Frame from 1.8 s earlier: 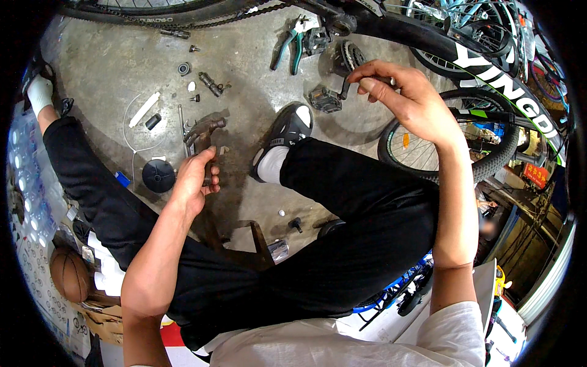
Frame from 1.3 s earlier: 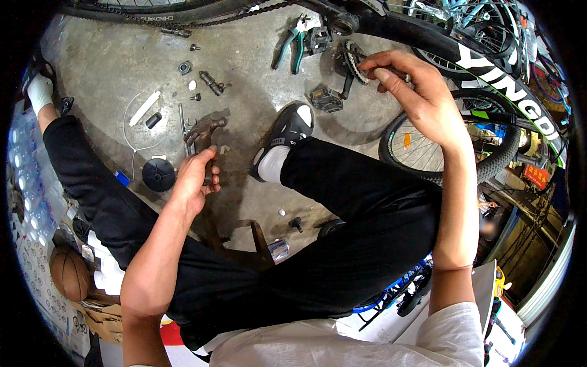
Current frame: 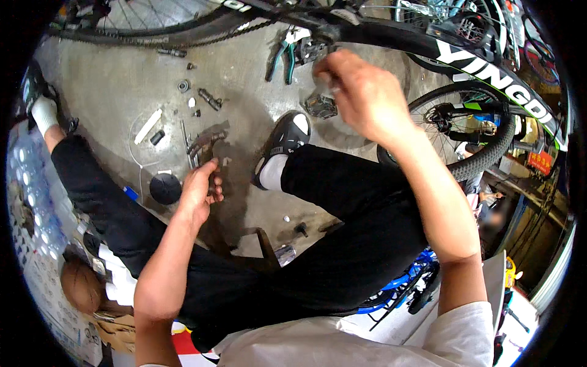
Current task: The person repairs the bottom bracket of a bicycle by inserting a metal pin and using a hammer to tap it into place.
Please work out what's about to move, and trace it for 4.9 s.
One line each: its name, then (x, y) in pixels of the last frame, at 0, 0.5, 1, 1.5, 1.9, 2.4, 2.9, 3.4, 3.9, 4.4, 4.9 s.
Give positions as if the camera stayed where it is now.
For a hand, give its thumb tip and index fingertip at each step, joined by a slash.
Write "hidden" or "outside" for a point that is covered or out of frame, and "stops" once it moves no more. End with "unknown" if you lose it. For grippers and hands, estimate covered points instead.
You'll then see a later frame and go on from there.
claw hammer with wooden handle: (206, 152) (206, 155) (205, 152) (202, 154) (157, 140) (210, 19) (236, 2) outside (191, 71) (185, 74) (155, 82)
long metal pin: (327, 66) (315, 80) (304, 94) (262, 47) (262, 34) (267, 36) (299, 37) (305, 39) (302, 35) (304, 30) (309, 30)
left hand: (215, 160)/(216, 169) (215, 161)/(218, 171) (215, 161)/(216, 168) (210, 163)/(208, 172) (195, 155)/(182, 148) (259, 44)/(247, 45) (280, 26)/(263, 29) (286, 31)/(273, 29) (222, 98)/(212, 92) (219, 103)/(213, 92) (216, 100)/(210, 86)
right hand: (337, 82)/(332, 70) (329, 89)/(327, 81) (317, 83)/(318, 78) (286, 56)/(290, 54) (281, 46)/(284, 46) (288, 47)/(291, 46) (297, 56)/(301, 50) (304, 34)/(289, 31) (299, 31)/(286, 30) (309, 30)/(299, 26) (314, 30)/(305, 25)

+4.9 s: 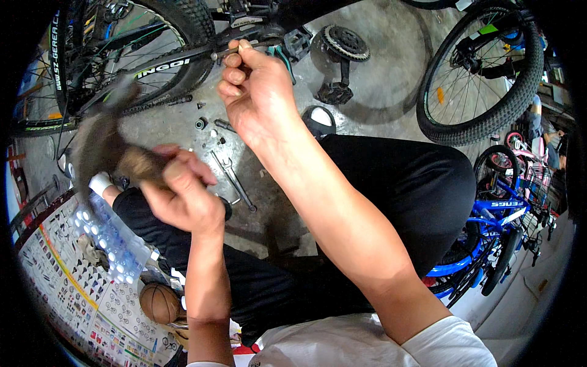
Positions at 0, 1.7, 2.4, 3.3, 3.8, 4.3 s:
claw hammer with wooden handle: (131, 162) (145, 128) (76, 200) (51, 235) (78, 237) (123, 162)
long metal pin: (241, 47) (245, 45) (251, 44) (253, 43) stops
left hand: (168, 156)/(173, 142) (167, 152)/(174, 146) (119, 199)/(125, 165) (89, 222)/(102, 177) (124, 184)/(134, 158) (170, 156)/(171, 145)
right hand: (246, 43)/(233, 45) (251, 40)/(241, 43) stops

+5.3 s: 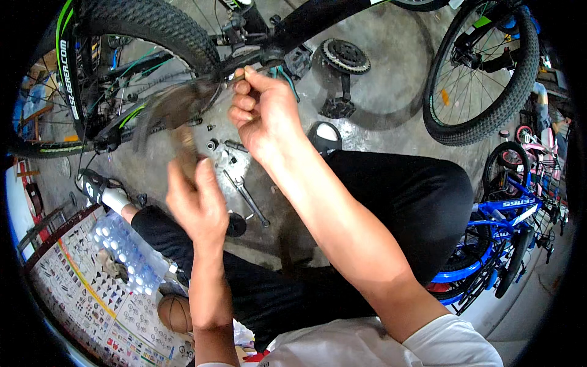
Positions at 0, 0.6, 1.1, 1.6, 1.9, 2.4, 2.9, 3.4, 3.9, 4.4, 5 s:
claw hammer with wooden handle: (184, 140) (90, 222) (78, 273) (93, 290) (112, 179) (120, 181) (101, 195) (147, 191) (173, 182) (176, 183) (180, 180)
left hand: (195, 164)/(195, 165) (119, 228)/(135, 200) (110, 257)/(117, 219) (136, 249)/(149, 205) (138, 184)/(144, 172) (149, 193)/(152, 178) (133, 191)/(136, 174) (167, 201)/(171, 187) (191, 193)/(195, 184) (195, 193)/(197, 184) (199, 192)/(201, 181)
right hand: (247, 67)/(238, 74) (250, 66)/(241, 72) (249, 66)/(239, 72) (252, 66)/(243, 72) (253, 63)/(243, 71) (251, 65)/(241, 72) (251, 64)/(242, 73) (244, 72)/(237, 84) stops

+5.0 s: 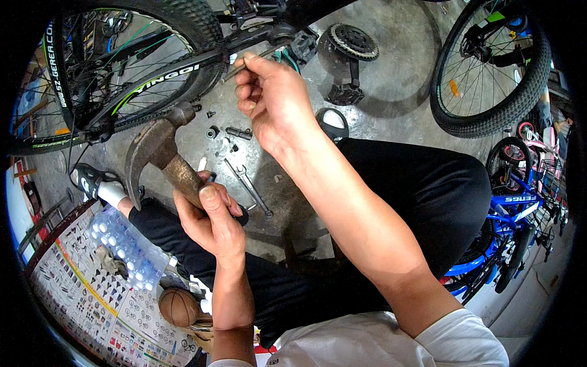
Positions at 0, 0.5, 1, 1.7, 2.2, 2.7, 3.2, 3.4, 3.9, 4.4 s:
claw hammer with wooden handle: (181, 173) (166, 161) (117, 204) (206, 140) (200, 140) (182, 149) (150, 168) (114, 288) (144, 241) (131, 228)
long metal pin: (252, 61) (255, 61) (257, 57) (252, 58) (259, 53) (259, 56) (260, 53) (258, 51) (261, 51) (259, 74)
left hand: (203, 187)/(204, 173) (193, 177)/(194, 159) (143, 206)/(157, 181) (211, 168)/(206, 157) (220, 153)/(218, 150) (203, 161)/(205, 157) (180, 175)/(189, 166) (138, 258)/(151, 217) (210, 175)/(202, 170) (158, 233)/(164, 205)
right hand: (250, 54)/(239, 65) (253, 52)/(244, 61) (258, 48)/(251, 58) (253, 50)/(246, 59) (259, 45)/(254, 54) (261, 47)/(255, 56) (264, 44)/(256, 53) (261, 42)/(254, 51) (263, 44)/(256, 53) (264, 64)/(256, 75)

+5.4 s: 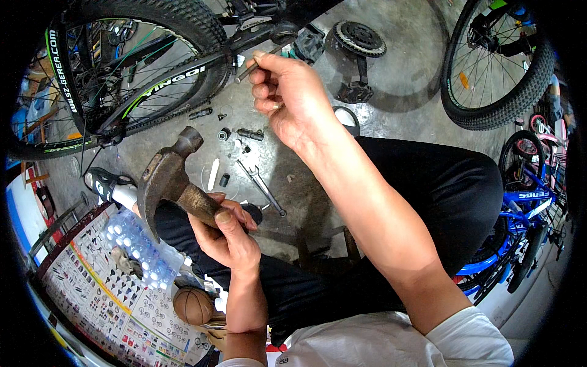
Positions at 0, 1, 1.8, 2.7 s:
claw hammer with wooden handle: (194, 200) (173, 213) (216, 146) (246, 116)
long metal pin: (259, 62) (272, 63) (275, 64) (283, 60)
left hand: (217, 211)/(218, 196) (207, 204)/(199, 188) (233, 156)/(227, 157) (259, 143)/(243, 145)
right hand: (259, 56)/(249, 66) (281, 49)/(269, 58) (279, 50)/(271, 58) (287, 45)/(280, 54)

